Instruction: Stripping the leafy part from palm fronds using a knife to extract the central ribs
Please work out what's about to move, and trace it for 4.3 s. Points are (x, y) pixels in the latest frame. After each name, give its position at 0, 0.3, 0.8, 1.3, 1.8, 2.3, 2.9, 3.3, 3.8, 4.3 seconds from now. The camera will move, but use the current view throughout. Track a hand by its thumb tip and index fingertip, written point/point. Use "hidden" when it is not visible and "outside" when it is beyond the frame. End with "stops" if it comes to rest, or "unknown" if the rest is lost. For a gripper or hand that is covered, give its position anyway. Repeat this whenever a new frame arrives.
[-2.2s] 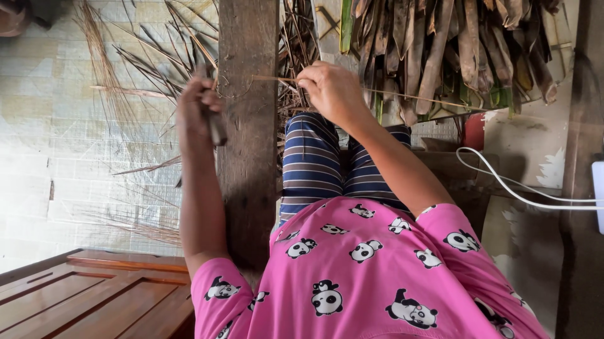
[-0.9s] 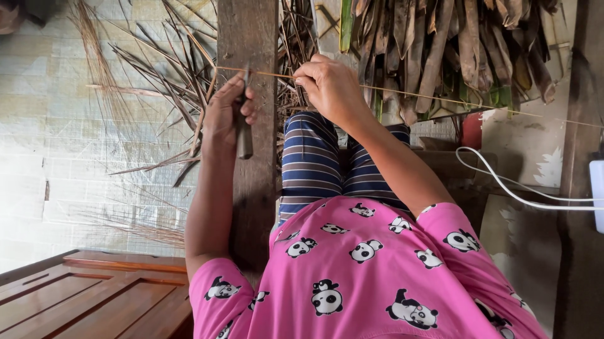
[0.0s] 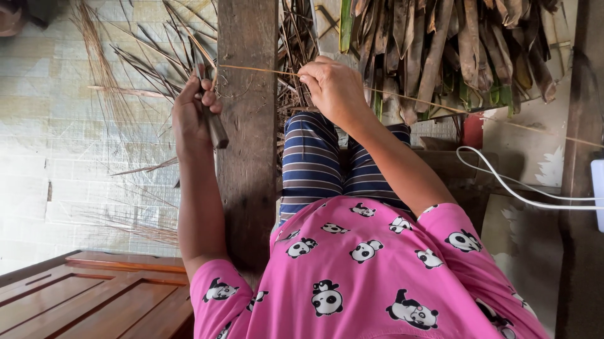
knife with dark handle: (210, 106) (247, 109) (202, 105) (244, 109) (216, 111) (201, 107) (229, 105) (216, 108) (224, 106) (245, 110)
left hand: (192, 78)/(198, 64) (241, 83)/(250, 74) (186, 75)/(191, 61) (239, 82)/(244, 76) (208, 76)/(218, 63) (184, 73)/(192, 63) (223, 78)/(229, 71) (208, 77)/(219, 67) (215, 72)/(216, 71) (242, 81)/(247, 72)
right hand: (306, 75)/(302, 77) (300, 78)/(292, 75) (306, 77)/(299, 80) (298, 81)/(291, 81) (298, 78)/(296, 80) (301, 83)/(298, 85) (292, 87)/(290, 93) (299, 77)/(296, 78) (297, 84)/(292, 88) (298, 80)/(294, 81)

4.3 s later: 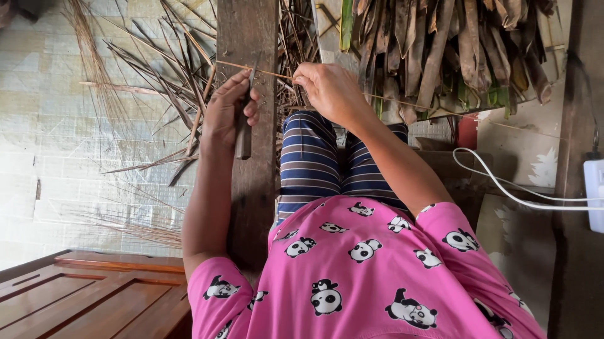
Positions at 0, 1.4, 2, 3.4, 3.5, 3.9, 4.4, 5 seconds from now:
knife with dark handle: (245, 108) (214, 94) (180, 100) (170, 279) (172, 275) (173, 254) (165, 231) (133, 116)
thin bare palm rib: (402, 103) (414, 84) (398, 74) hidden hidden hidden hidden hidden
left hand: (243, 79)/(249, 70) (231, 85)/(231, 78) (193, 89)/(192, 86) (169, 257)/(168, 269) (170, 255)/(171, 265) (171, 237)/(176, 242) (170, 212)/(172, 218) (129, 97)/(133, 81)
right hand: (300, 80)/(296, 81) (305, 78)/(304, 80) (310, 70)/(314, 80) (210, 108)/(233, 62) (197, 104)/(219, 58) (174, 129)/(195, 107) (189, 118)/(192, 115) (211, 130)/(222, 84)

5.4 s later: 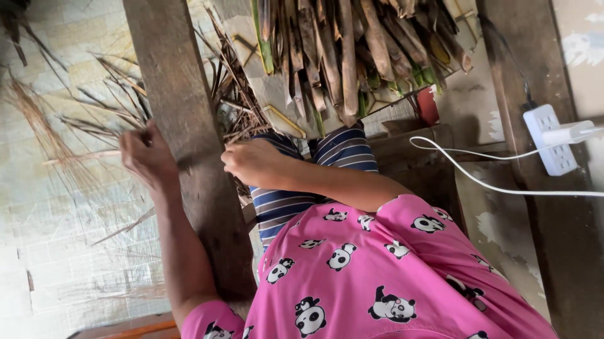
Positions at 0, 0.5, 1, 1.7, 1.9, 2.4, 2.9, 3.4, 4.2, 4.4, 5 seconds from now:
knife with dark handle: (147, 132) (169, 135) (172, 137) (175, 136) (176, 135) (175, 138) (202, 145) (194, 144) stops
dried brown palm leaflet: hidden hidden hidden hidden hidden (264, 25) (139, 124) (118, 111) (142, 99) (144, 96) (112, 102)
left hand: (151, 122)/(147, 134) (171, 127)/(167, 133) (173, 130)/(167, 131) (178, 133)/(172, 130) (179, 132)/(171, 128) (176, 123)/(176, 128) (204, 125)/(209, 134) (195, 125)/(197, 134) (197, 127)/(196, 137) (195, 126)/(194, 138) (200, 126)/(199, 134)
right hand: (229, 169)/(237, 166) (385, 16)/outside outside (568, 4)/outside (596, 24)/(589, 8) (324, 55)/(325, 42) (235, 116)/(234, 115) (232, 130)/(236, 131) (228, 138)/(234, 139) (228, 137)/(234, 139) (222, 134)/(227, 135)

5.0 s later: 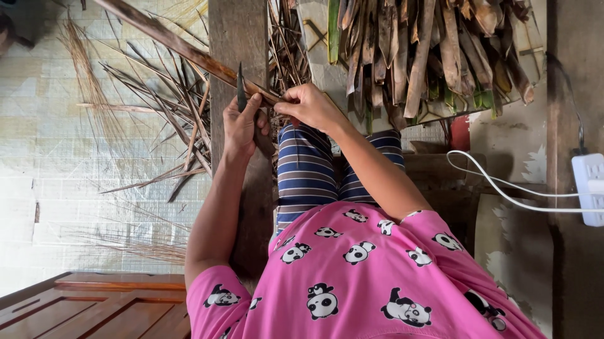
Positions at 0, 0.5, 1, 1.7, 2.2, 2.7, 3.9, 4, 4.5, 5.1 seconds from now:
knife with dark handle: (247, 111) (243, 108) (243, 108) (244, 107) (272, 124) (270, 128) (261, 130) (260, 130) (263, 125) (274, 131)
dried brown palm leaflet: (184, 49) (148, 60) (153, 60) (155, 59) (198, 43) (190, 43) (190, 58) (189, 59) (183, 64) (229, 41)
left hand: (257, 96)/(254, 103) (252, 92)/(254, 99) (251, 92)/(251, 97) (245, 89)/(254, 94) (268, 101)/(278, 84) (268, 105)/(274, 99) (256, 102)/(263, 108) (256, 101)/(266, 107) (262, 102)/(271, 110) (276, 108)/(283, 120)
right hand: (277, 109)/(280, 111) (276, 95)/(282, 104) (289, 92)/(287, 97) (288, 90)/(292, 97) (284, 77)/(289, 83) (289, 83)/(291, 83) (293, 95)/(283, 96) (282, 89)/(273, 100) (258, 83)/(259, 89) (257, 67)/(258, 73)

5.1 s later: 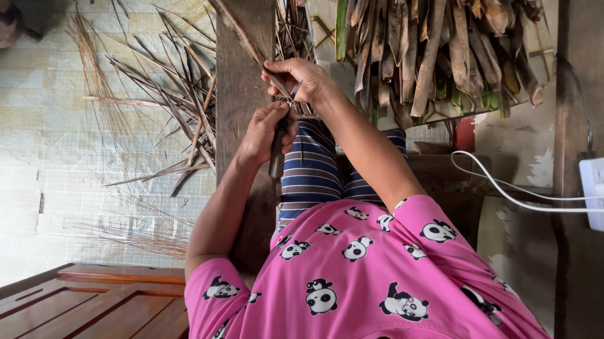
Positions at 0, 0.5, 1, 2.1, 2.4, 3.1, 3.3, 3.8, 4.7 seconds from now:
knife with dark handle: (282, 127) (258, 112) (253, 114) (254, 110) (279, 126) (289, 133) (287, 132) (283, 127) (258, 110)
dried brown palm leaflet: (241, 36) (243, 28) (188, 63) (161, 60) (176, 47) (177, 43) (181, 45) (197, 48) (163, 66)
left hand: (285, 105)/(291, 117) (253, 91)/(266, 95) (256, 93)/(258, 98) (256, 91)/(259, 99) (275, 106)/(280, 107) (285, 114)/(292, 111) (283, 114)/(291, 110) (279, 106)/(284, 99) (256, 95)/(261, 95)
right hand: (267, 63)/(267, 69) (275, 61)/(268, 71) (279, 89)/(281, 102) (297, 89)/(305, 105) (299, 87)/(307, 90) (306, 88)/(310, 83) (305, 93)/(310, 84) (296, 107)/(301, 102) (286, 102)/(281, 95)

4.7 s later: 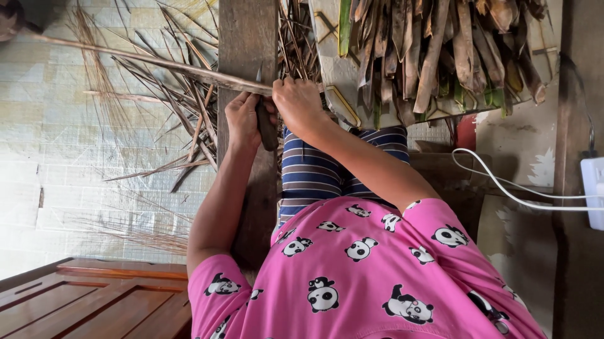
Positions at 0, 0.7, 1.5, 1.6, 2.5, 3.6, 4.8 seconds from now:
knife with dark handle: (261, 108) (247, 96) (180, 80) (174, 79) (139, 90) (233, 104) (131, 55)
dried brown palm leaflet: (165, 63) (143, 68) (149, 45) (153, 48) (226, 60) (248, 48) (155, 42)
left hand: (258, 93)/(263, 93) (241, 81)/(246, 76) (170, 55)/(174, 53) (164, 55)/(168, 55) (129, 73)/(130, 71) (230, 77)/(230, 62) (102, 12)/(112, 24)
right hand: (288, 100)/(283, 93) (284, 77)/(280, 77) (295, 71)/(298, 79) (297, 72)/(301, 76) (390, 42)/(387, 52) (330, 37)/(315, 23) (303, 87)/(298, 85)

